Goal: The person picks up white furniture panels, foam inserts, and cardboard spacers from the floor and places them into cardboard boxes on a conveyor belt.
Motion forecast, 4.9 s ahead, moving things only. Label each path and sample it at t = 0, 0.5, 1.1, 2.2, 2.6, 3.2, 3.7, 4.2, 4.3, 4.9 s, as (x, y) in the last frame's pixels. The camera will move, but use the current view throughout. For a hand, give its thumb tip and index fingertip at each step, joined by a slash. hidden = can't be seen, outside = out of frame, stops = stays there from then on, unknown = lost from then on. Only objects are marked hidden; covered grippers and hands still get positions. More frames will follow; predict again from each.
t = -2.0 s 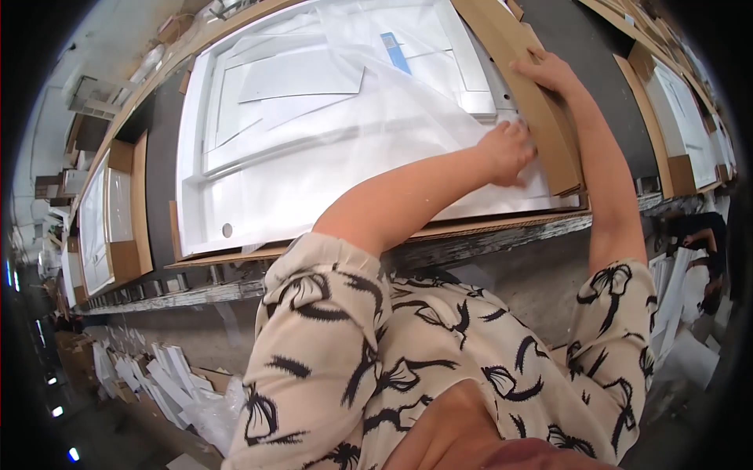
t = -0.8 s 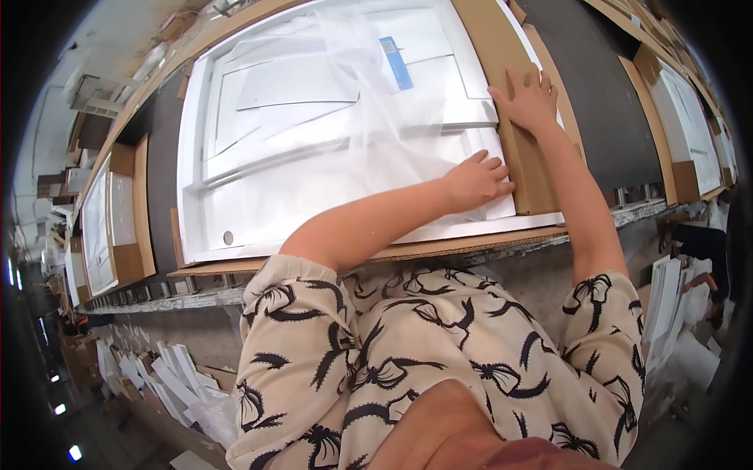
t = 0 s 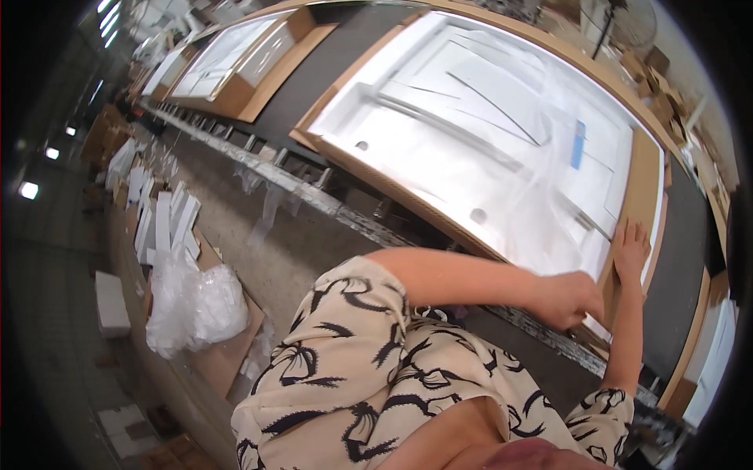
long narrow white foam strip: hidden hidden hidden hidden hidden hidden (171, 275) (159, 234) (163, 228) (168, 224)
left hand: (577, 315)/(591, 321) (303, 279)/(305, 272) (240, 277)/(240, 276) (180, 242)/(183, 246) (189, 285)/(193, 285) (215, 315)/(221, 322) (189, 298)/(190, 303) (164, 216)/(166, 219) stops
right hand: (620, 232)/(631, 216) (359, 207)/(359, 188) (242, 226)/(238, 222) (224, 164)/(227, 161) (172, 212)/(174, 211) (181, 286)/(177, 288) (174, 272)/(174, 272) (159, 218)/(165, 222) (161, 213)/(166, 216) (166, 202)/(165, 201)

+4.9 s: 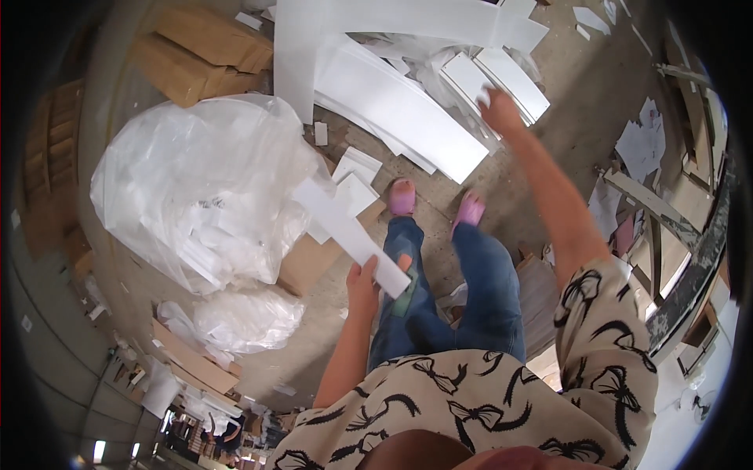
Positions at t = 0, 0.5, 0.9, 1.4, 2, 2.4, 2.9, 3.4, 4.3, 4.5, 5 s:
long narrow white foam strip: (351, 237) (396, 242) (396, 230) (411, 171) (604, 369) outside outside (504, 460) (511, 459) stops
wide white foam sheet: (424, 16) (424, 16) (462, 20) (524, 137) outside outside outside outside outside outside outside
left hand: (370, 260)/(370, 255) (421, 262)/(419, 259) (424, 252)/(421, 249) (436, 219)/(444, 212) (586, 416)/(597, 389) outside outside outside outside/(604, 464) (597, 469)/(602, 462) outside/(599, 468)
right hand: (473, 103)/(478, 90) (476, 32)/(476, 14) (476, 30)/(474, 19) (569, 209)/(568, 189) (509, 460)/(520, 449) outside outside outside (492, 469)/(499, 468) stops

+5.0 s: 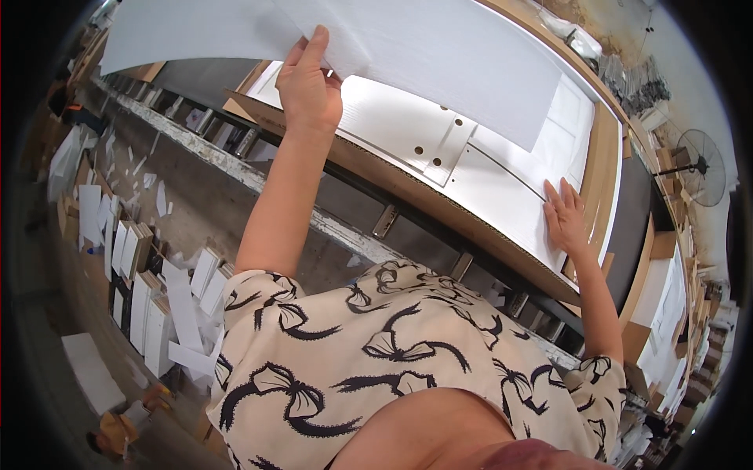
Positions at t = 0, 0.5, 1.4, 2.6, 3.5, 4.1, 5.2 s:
short white foam strip: (329, 35) (444, 37) (423, 133) (393, 133) hidden hidden hidden
wide white foam sheet: (365, 35) (455, 51) (284, 51) (366, 48) (385, 121) (402, 116) (518, 252)
left hand: (321, 31)/(323, 25) (452, 65)/(448, 58) (292, 65)/(278, 49) (379, 78)/(372, 57) (303, 89)/(285, 65) (287, 91)/(267, 72) (453, 374)/(457, 367)
right hand: (553, 203)/(548, 185) (453, 100)/(466, 59) (459, 122)/(426, 112) (483, 157)/(496, 113) (454, 114)/(457, 99) (465, 164)/(479, 137) (430, 433)/(436, 431)

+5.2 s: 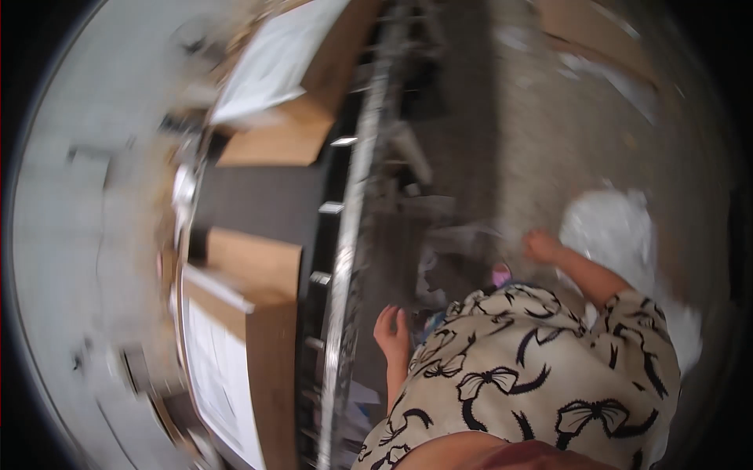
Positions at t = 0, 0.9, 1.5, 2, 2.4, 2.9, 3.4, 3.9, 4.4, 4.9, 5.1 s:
left hand: (394, 317)/(389, 313) (483, 298)/(489, 295) (444, 378)/(447, 371) (484, 459)/(489, 455) outside outside outside outside outside outside outside
right hand: (527, 254)/(526, 243) (442, 407)/(441, 408) (422, 462)/(420, 461) outside/(382, 467) outside outside outside outside outside outside outside

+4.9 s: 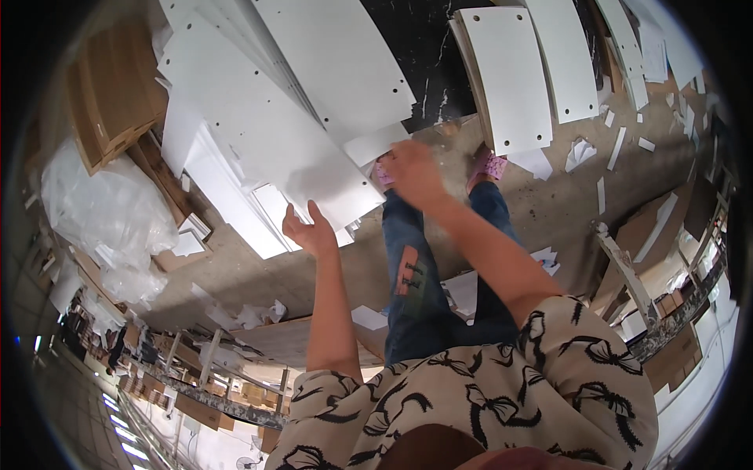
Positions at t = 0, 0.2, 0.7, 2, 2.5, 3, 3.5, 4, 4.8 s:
medium white panels with corner holes: (509, 78) (503, 79) (510, 80) (562, 108) (362, 140) (300, 148) (312, 144) stops
small white grooved panels: (282, 220) (282, 220) (282, 220) (282, 220) (282, 220) (282, 220) (282, 220) (281, 209) (292, 174)
left hand: (304, 206)/(295, 210) (417, 177)/(410, 167) (482, 141)/(463, 131) (535, 131)/(522, 135) (361, 191)/(360, 191) (337, 233)/(327, 235) (350, 219)/(314, 220) (304, 221)/(270, 216) (343, 192)/(280, 189)
right hand: (387, 161)/(394, 155) (513, 135)/(525, 128) (519, 142)/(535, 132) (586, 156)/(572, 162) (445, 190)/(444, 179) (377, 157)/(389, 146) (494, 185)/(499, 175) (496, 169)/(501, 167) (392, 148)/(397, 149)

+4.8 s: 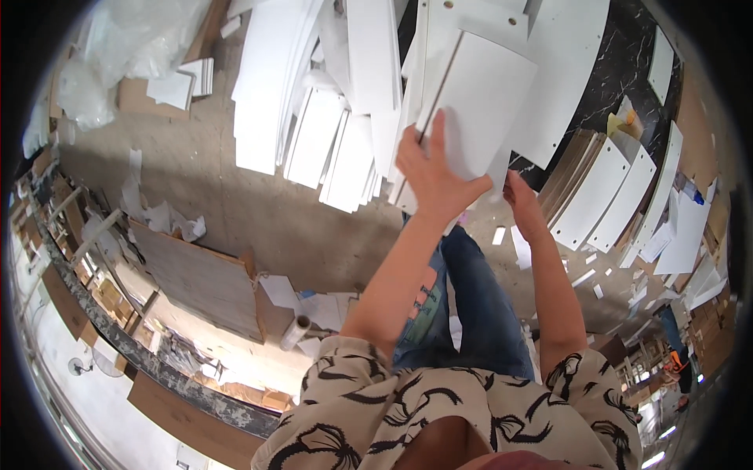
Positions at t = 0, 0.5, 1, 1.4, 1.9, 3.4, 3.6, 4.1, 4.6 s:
long white panels with large holes: hidden (471, 2) (425, 75) (445, 94) (394, 206) (108, 300) (93, 294) (74, 305) (67, 335)
long white panels with small holes: (465, 23) (488, 21) (470, 61) (486, 60) (481, 205) (58, 264) (48, 256) (41, 271) (54, 323)
medium white panels with corner holes: (471, 65) (466, 66) (446, 114) (455, 120) (373, 269) (108, 315) (94, 306) (76, 303) (80, 335)
small white grooved panels: (471, 121) (455, 116) (432, 183) (446, 185) (369, 314) (119, 332) (103, 323) (81, 317) (85, 351)
left hand: (479, 176)/(435, 117) (392, 192)/(397, 186) (364, 226)/(378, 212) (379, 223)/(388, 212) (301, 323)/(303, 303) (125, 375)/(139, 366) (112, 367)/(124, 359) (88, 357)/(98, 352) (91, 370)/(100, 363)
right hand: (515, 175)/(502, 175) (465, 160)/(466, 154) (450, 229)/(457, 227) outside (580, 87)/(585, 95) (36, 183)/(54, 163) (34, 194)/(46, 178) (29, 236)/(32, 221) (44, 304)/(45, 294)

